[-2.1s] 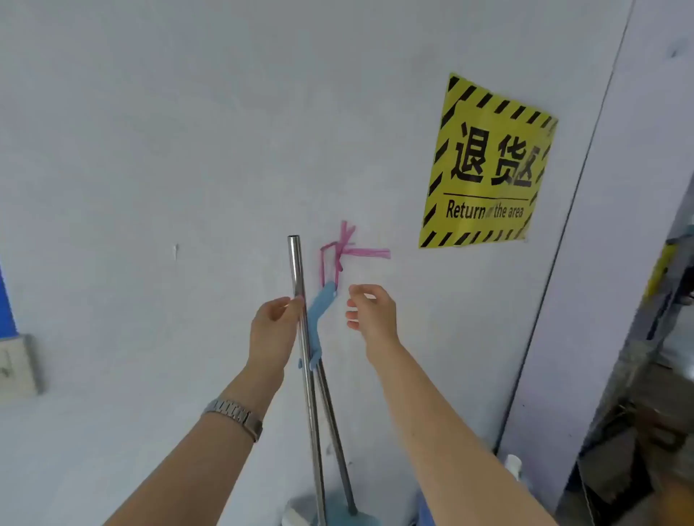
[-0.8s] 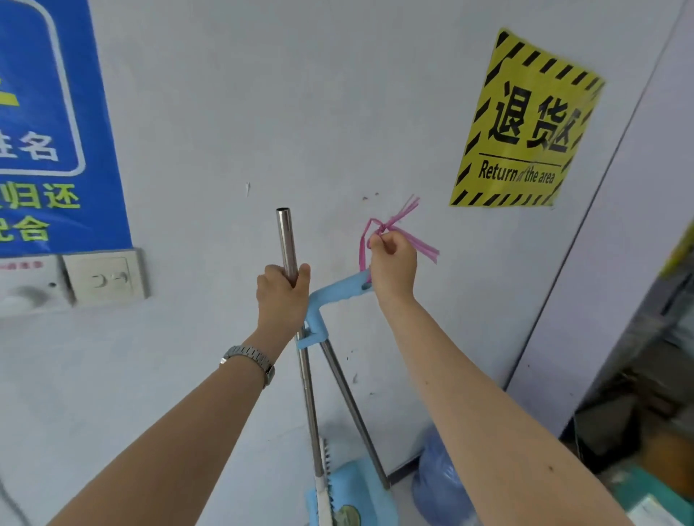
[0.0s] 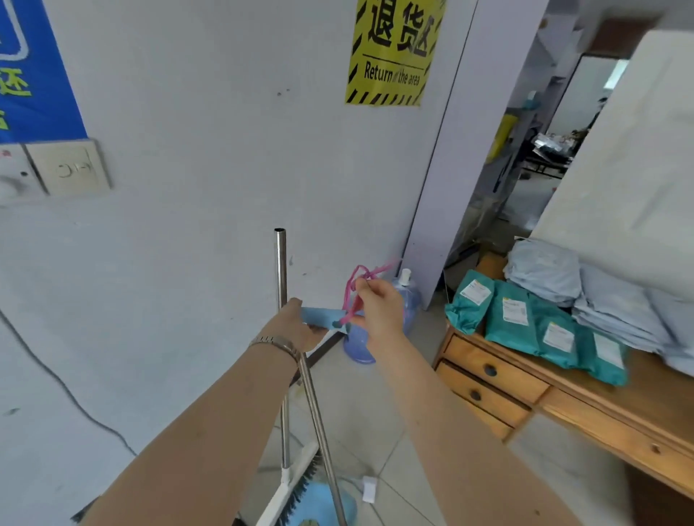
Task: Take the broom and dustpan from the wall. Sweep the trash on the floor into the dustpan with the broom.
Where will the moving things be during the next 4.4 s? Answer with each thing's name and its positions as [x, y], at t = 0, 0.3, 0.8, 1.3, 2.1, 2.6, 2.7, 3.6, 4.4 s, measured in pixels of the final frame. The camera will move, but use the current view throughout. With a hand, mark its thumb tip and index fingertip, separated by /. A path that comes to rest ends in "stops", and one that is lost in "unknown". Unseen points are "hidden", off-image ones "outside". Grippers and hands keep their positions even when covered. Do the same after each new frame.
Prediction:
white broom with metal handle: [317, 378] [340, 453] outside outside outside hidden hidden hidden hidden
blue long-handled dustpan with pink ribbon: [320, 434] outside outside outside outside outside outside outside outside
right hand: [358, 286]/[354, 291] [401, 388]/[397, 392] outside outside unknown

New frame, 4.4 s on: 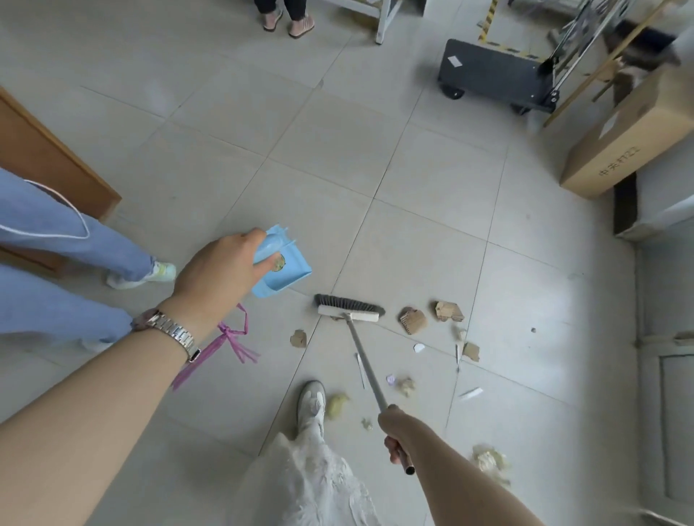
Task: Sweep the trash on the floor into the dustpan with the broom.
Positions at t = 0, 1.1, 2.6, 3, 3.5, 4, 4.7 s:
white broom with metal handle: [359, 347] [308, 328] outside outside [357, 503] [418, 463] [382, 423]
blue long-handled dustpan with pink ribbon: [278, 264] [193, 404] outside outside outside outside outside
pointed cardboard scrap: [343, 290] [343, 290] [343, 290] [343, 290] [343, 290] [375, 411] [379, 408]
heart-shaped cardboard scrap: [298, 338] [298, 338] [298, 338] [298, 338] [333, 481] hidden hidden
yellow-green crumpled wad: [337, 405] [337, 405] [337, 405] [337, 405] [331, 417] [373, 419] [376, 427]
left hand: [274, 251]/[256, 249] [176, 418]/[159, 418] outside outside outside outside outside
right hand: [391, 419]/[389, 427] [333, 376]/[328, 380] outside outside [455, 469]/[442, 458] [515, 420]/[497, 406] [452, 449]/[446, 435]

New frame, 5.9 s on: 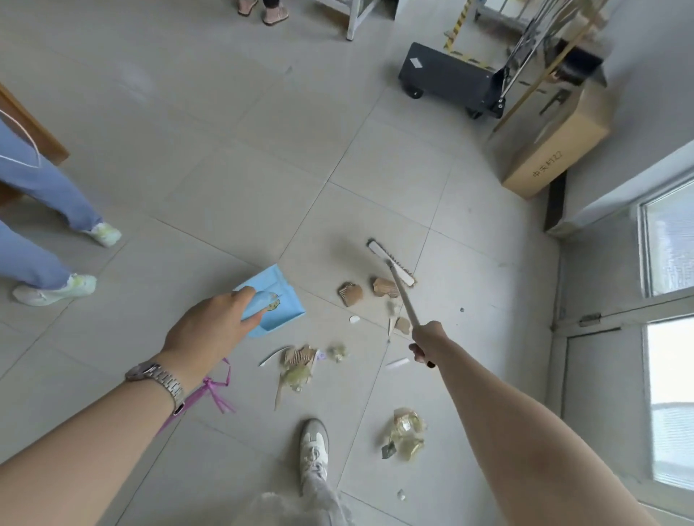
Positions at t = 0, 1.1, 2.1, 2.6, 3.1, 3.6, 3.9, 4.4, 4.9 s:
white broom with metal handle: [399, 285] [287, 367] [346, 354] [375, 348] [238, 424] [365, 501] outside [403, 481] [263, 422]
blue long-handled dustpan with pink ribbon: [269, 302] [192, 316] [310, 289] [299, 290] [164, 346] [232, 399] [337, 418] [352, 367] [214, 312]
crumpled yellowish tape wad: [403, 434] [403, 434] [403, 434] [403, 434] [403, 434] [403, 434] [403, 434] [401, 430] [316, 386]
squarish cardboard scrap: [350, 294] [295, 327] [283, 338] stops
left hand: [261, 307]/[244, 307] [172, 328]/[158, 323] [311, 303]/[304, 289] [300, 301]/[297, 288] [157, 347]/[151, 338] [222, 417]/[214, 397] [311, 424]/[306, 406] [323, 389]/[318, 372] [175, 328]/[172, 316]
right hand: [422, 337]/[419, 340] [286, 436]/[275, 441] unknown

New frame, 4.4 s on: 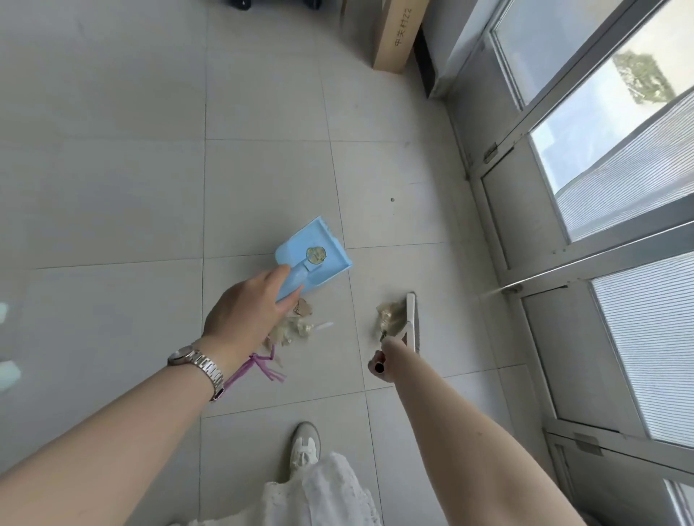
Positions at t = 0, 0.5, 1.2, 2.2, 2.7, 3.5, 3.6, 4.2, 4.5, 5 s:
white broom with metal handle: [403, 331] [267, 356] [269, 402] [268, 358] [213, 375] [303, 371] [304, 383] [256, 398] [229, 409] [190, 468]
blue long-handled dustpan with pink ribbon: [313, 257] [149, 271] outside outside outside outside outside outside outside outside
crumpled yellowish tape wad: [390, 318] [302, 325] [286, 338] [286, 338] [286, 338] [286, 338] [286, 338] [283, 340] [268, 345] hidden
squarish cardboard scrap: [252, 309] [252, 309] [252, 309] [252, 309] [252, 309] [252, 309] [252, 309] [252, 309] [252, 309] [46, 479]
yellow-green crumpled wad: [276, 334] [276, 334] [276, 334] [276, 334] [276, 334] [276, 334] [276, 334] [276, 334] [190, 420] hidden
left hand: [298, 287]/[287, 278] [118, 305]/[108, 299] outside outside outside outside outside outside outside outside
right hand: [381, 350]/[382, 350] [246, 394]/[236, 400] [269, 435]/[258, 442] [296, 414]/[290, 414] [274, 408]/[276, 396] [322, 417]/[315, 414] [316, 418]/[313, 418] [268, 444]/[256, 449] [249, 462]/[237, 473] outside

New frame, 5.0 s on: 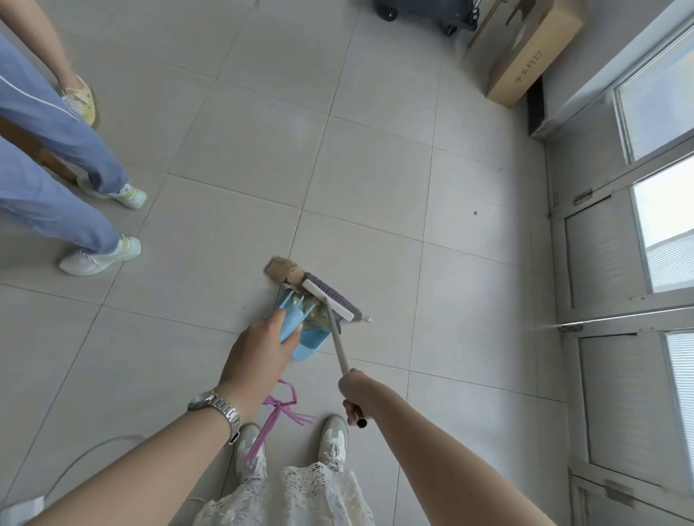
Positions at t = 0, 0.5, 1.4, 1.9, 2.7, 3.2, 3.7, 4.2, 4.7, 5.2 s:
white broom with metal handle: [333, 325] [346, 334] [294, 271] [297, 330] [284, 327] [285, 382] [293, 339] [290, 377] [319, 341] [386, 347]
blue long-handled dustpan with pink ribbon: [304, 325] [307, 337] [259, 346] [257, 362] [212, 410] [203, 408] [211, 400] [203, 417] [213, 430] [228, 425]
squarish cardboard scrap: [280, 270] [270, 278] [270, 278] [265, 339] [207, 419] [206, 417] [205, 415] [196, 432] [209, 450] [228, 445]
left hand: [298, 323]/[283, 332] [295, 326]/[282, 333] [242, 353]/[233, 361] [241, 366]/[228, 382] [209, 414]/[195, 420] [197, 410]/[180, 423] [204, 408]/[185, 424] [189, 414]/[169, 431] [200, 432]/[179, 450] [212, 433]/[188, 455]
right hand: [349, 383]/[350, 390] [391, 377]/[385, 381] [331, 310]/[325, 313] [358, 363]/[352, 371] [333, 369]/[329, 375] [371, 405]/[358, 401] [369, 363]/[361, 364] [378, 383]/[372, 387] [404, 362]/[396, 366] [400, 385]/[396, 389]

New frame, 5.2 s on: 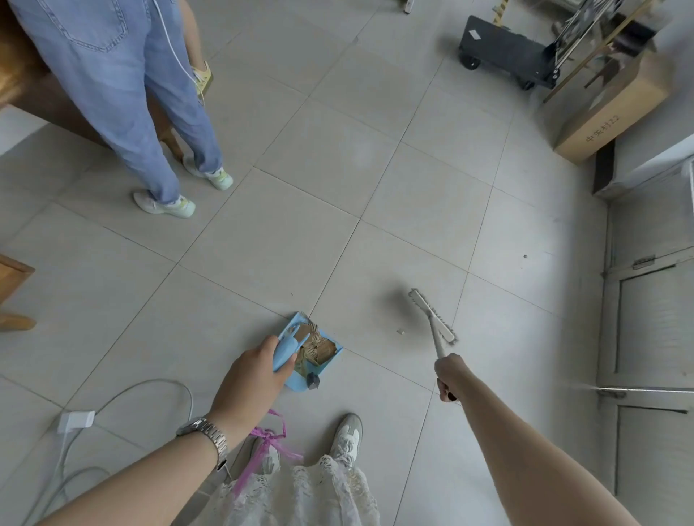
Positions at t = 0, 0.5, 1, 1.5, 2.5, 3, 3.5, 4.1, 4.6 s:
white broom with metal handle: [436, 334] [353, 346] [324, 365] [342, 318] [349, 300] [358, 327] [383, 360] [400, 406] outside
blue long-handled dustpan with pink ribbon: [307, 350] [297, 349] [282, 357] [275, 359] [296, 357] [341, 372] [372, 431] [432, 501] outside
squarish cardboard scrap: [321, 350] [309, 351] [293, 357] [275, 364] [310, 365] [367, 383] [408, 452] [487, 516] outside
left hand: [294, 353]/[275, 363] [291, 360]/[276, 364] [278, 365]/[262, 372] [272, 370]/[257, 374] [289, 359]/[283, 363] [323, 376]/[316, 390] [344, 418]/[336, 443] outside outside
right hand: [442, 371]/[440, 371] [381, 382]/[374, 391] [395, 399]/[390, 401] [402, 356]/[396, 360] [401, 316]/[402, 313] [416, 321]/[414, 330] [435, 335]/[440, 342] [427, 362]/[442, 375] outside

